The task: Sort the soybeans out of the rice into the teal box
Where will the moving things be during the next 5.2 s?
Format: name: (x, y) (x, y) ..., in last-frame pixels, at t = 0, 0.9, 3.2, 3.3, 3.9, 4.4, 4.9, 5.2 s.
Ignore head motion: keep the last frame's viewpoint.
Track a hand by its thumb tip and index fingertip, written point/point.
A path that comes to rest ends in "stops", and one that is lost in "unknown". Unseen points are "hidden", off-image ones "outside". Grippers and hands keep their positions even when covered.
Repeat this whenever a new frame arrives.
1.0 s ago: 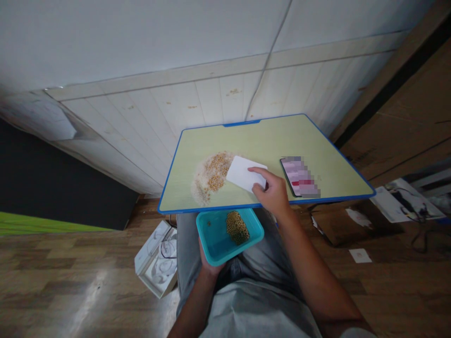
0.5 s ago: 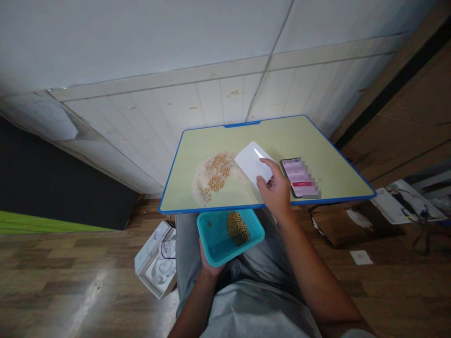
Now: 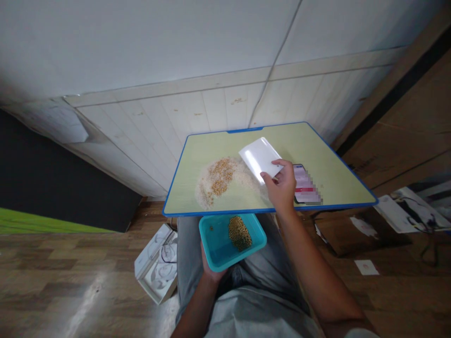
white plastic card: (261, 160) (251, 152) (242, 162) (241, 163) (231, 170) (224, 158) (215, 174) (222, 159)
pile of soybeans mixed with rice: (221, 177) (221, 177) (221, 182) (221, 182) (222, 185) (222, 183) (221, 188) (221, 183)
right hand: (261, 173)/(270, 164) (260, 162)/(261, 148) (257, 167)/(250, 161) (256, 167)/(249, 162) (242, 174)/(237, 170) (239, 164)/(232, 162) (230, 175)/(223, 175) (237, 162)/(231, 161)

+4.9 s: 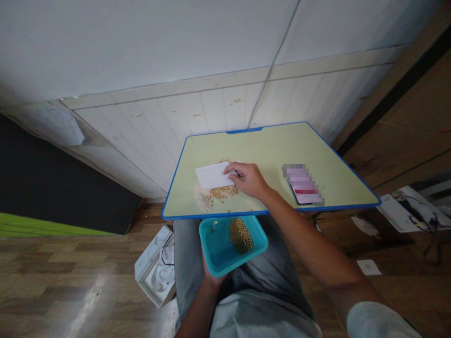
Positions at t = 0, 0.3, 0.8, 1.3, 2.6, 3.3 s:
white plastic card: (215, 176) (222, 160) (226, 160) (211, 161) (229, 153) (236, 149)
pile of soybeans mixed with rice: (221, 190) (221, 184) (222, 184) (221, 183) stops
right hand: (229, 177)/(223, 176) (236, 163)/(231, 162) (242, 160)/(235, 160) (228, 162)/(221, 164) (243, 154)/(240, 151) (248, 152)/(245, 149)

